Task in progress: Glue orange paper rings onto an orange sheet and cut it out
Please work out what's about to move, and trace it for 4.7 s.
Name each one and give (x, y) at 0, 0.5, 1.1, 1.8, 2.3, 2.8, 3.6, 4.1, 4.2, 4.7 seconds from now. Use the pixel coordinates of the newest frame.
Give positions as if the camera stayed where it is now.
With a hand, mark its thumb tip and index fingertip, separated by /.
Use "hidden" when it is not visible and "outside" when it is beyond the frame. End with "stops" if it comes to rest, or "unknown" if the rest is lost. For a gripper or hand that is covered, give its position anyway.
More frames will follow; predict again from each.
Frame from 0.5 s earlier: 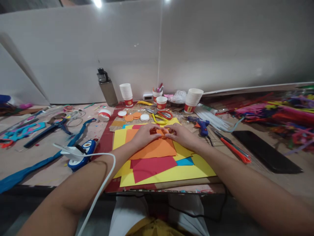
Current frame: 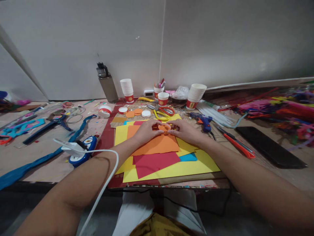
left hand: (164, 131)/(164, 125) (158, 126)/(159, 124) (160, 132)/(160, 126) (163, 134)/(163, 135) (162, 130)/(163, 128) (161, 130)/(162, 128) (163, 128)/(166, 124) stops
right hand: (168, 131)/(165, 125) (167, 133)/(166, 124) (169, 136)/(167, 127) (168, 136)/(166, 127) (168, 134)/(166, 124) (168, 129)/(166, 124) (167, 130)/(165, 124) (167, 130)/(165, 125) (167, 128)/(165, 125) (172, 123)/(170, 124)

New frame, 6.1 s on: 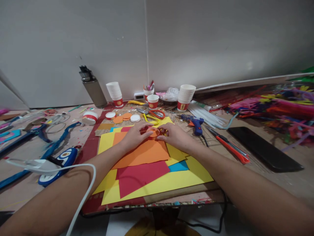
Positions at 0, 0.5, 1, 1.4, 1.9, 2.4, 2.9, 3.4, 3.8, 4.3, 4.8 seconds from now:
blue hot glue gun: (195, 122) (195, 122) (195, 122) (195, 122) (195, 122) (195, 122) (195, 122) (194, 121) (202, 108) (179, 123) (165, 129)
left hand: (152, 131)/(154, 126) (148, 134)/(151, 131) (151, 135)/(150, 136) (152, 136)/(151, 136) (151, 135)/(151, 134) (151, 133)/(154, 130) (152, 134)/(157, 130) (152, 135)/(154, 126) stops
right hand: (157, 137)/(157, 132) (159, 131)/(159, 129) (157, 137)/(158, 131) (158, 137)/(157, 129) (158, 136)/(157, 130) (157, 137)/(157, 131) (166, 122)/(166, 117) (189, 128)/(198, 127) (197, 118)/(196, 117) (181, 135)/(178, 132) (171, 137)/(166, 132)

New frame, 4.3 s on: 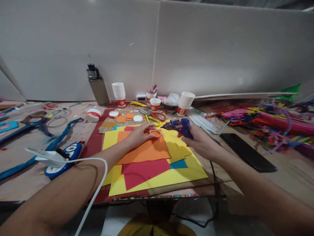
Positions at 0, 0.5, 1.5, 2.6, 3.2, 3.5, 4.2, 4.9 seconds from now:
blue hot glue gun: (181, 126) (168, 130) (168, 131) (167, 132) (165, 131) (164, 132) (165, 131) (167, 131)
right hand: (182, 137)/(179, 134) (172, 138)/(168, 133) (173, 139)/(169, 134) (172, 140)/(168, 136) (168, 140)/(164, 133) (168, 141)/(162, 134) (168, 140)/(164, 135) (170, 139)/(167, 134)

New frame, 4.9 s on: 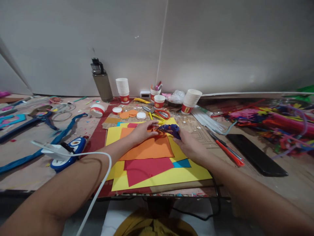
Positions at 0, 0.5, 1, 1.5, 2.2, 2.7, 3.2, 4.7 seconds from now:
right hand: (174, 137)/(170, 132) (176, 137)/(176, 135) (173, 136)/(173, 132) (173, 136)/(174, 133) (174, 136)/(175, 132) stops

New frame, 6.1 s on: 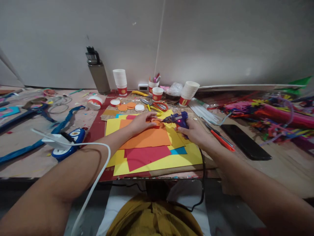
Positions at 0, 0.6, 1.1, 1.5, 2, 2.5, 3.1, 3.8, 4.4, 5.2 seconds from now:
blue hot glue gun: (178, 120) (170, 119) (196, 108) (190, 113) (191, 116) stops
right hand: (177, 127)/(178, 126) (175, 126)/(173, 121) (191, 114)/(191, 118) (187, 114)/(196, 114) (164, 121)/(161, 119) (163, 123)/(160, 122) (163, 123)/(160, 122) (163, 123)/(159, 121) (163, 123)/(161, 123) (162, 124)/(159, 121)

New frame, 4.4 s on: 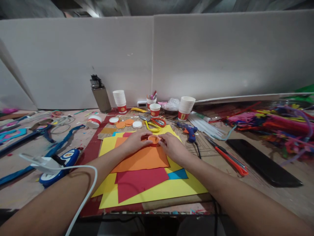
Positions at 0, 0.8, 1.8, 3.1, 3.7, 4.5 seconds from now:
orange paper ring: (154, 140) (154, 140) (154, 140) (152, 142) (152, 136) (137, 117)
orange paper sheet: (142, 155) (142, 155) (142, 155) (139, 163) (143, 161) (156, 127)
left hand: (153, 141)/(154, 136) (152, 141)/(154, 136) (145, 133)/(149, 132) (144, 151)/(142, 143) (143, 145)/(144, 139) (140, 132)/(142, 126)
right hand: (159, 140)/(158, 140) (158, 141)/(156, 137) (157, 142)/(156, 137) (158, 155)/(162, 139) (163, 138)/(164, 142) (168, 130)/(169, 123)

